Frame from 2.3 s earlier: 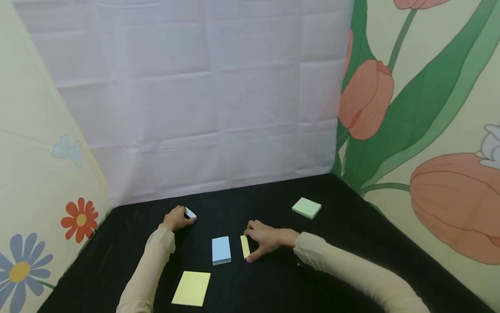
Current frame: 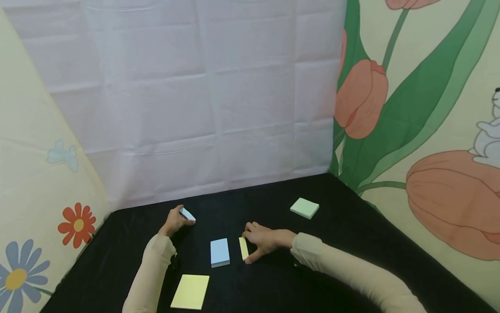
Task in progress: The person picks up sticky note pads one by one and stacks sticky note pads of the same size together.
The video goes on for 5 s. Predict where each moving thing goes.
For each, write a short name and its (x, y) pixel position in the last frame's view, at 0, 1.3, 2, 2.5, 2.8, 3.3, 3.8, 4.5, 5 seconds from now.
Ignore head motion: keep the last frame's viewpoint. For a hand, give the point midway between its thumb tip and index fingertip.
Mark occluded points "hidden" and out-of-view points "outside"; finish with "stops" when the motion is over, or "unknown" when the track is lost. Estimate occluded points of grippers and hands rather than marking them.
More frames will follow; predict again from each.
narrow blue sticky note pad: (187, 215) (197, 218) (200, 218) (205, 219) (207, 220) (212, 221) (219, 223) (228, 225) (234, 228)
left hand: (198, 214) (204, 213) (207, 212) (212, 212) (215, 213) (219, 213) (226, 216) (236, 216) (244, 220)

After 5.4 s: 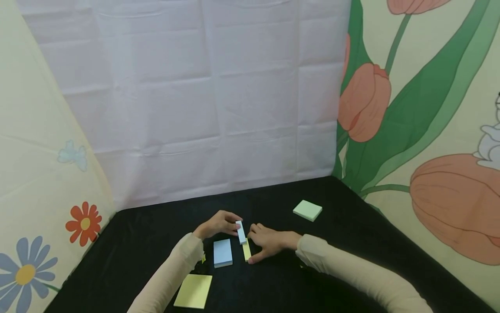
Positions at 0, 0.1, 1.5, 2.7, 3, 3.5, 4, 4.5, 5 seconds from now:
narrow blue sticky note pad: (241, 231) (241, 232) (246, 244) stops
left hand: (251, 224) (251, 225) (257, 236) (257, 240) (257, 239) (258, 236) (257, 233) (254, 231) (251, 230)

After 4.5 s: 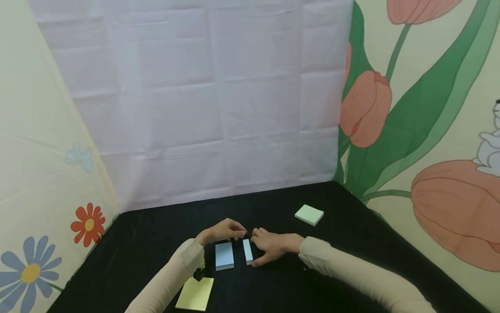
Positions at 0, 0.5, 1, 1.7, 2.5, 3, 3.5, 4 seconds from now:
left hand: (256, 234) (253, 233) (251, 232) (246, 229) (238, 230) (232, 232) (226, 237) (220, 245)
right hand: (262, 255) (263, 254) (263, 250) (263, 243) (267, 235) (271, 233) (274, 231) (276, 229)

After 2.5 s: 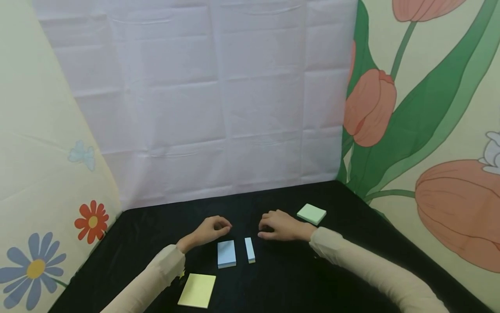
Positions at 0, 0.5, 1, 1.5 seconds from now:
left hand: (240, 229) (234, 231) (228, 235) (222, 243)
right hand: (270, 234) (274, 232) (277, 230) (279, 228)

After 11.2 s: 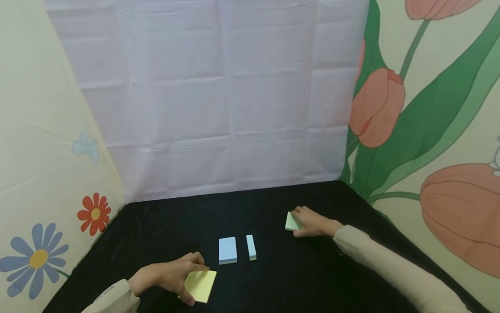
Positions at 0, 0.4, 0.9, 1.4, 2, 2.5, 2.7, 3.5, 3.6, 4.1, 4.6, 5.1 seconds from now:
square green sticky note pad: (298, 223) (294, 227) (292, 230) (289, 233) (283, 237) (279, 239) (278, 240) (276, 243) stops
right hand: (301, 223) (297, 228) (295, 232) (292, 235) (287, 240) (282, 242) (282, 243) (280, 247) (280, 247) (284, 244) (288, 244) (294, 243)

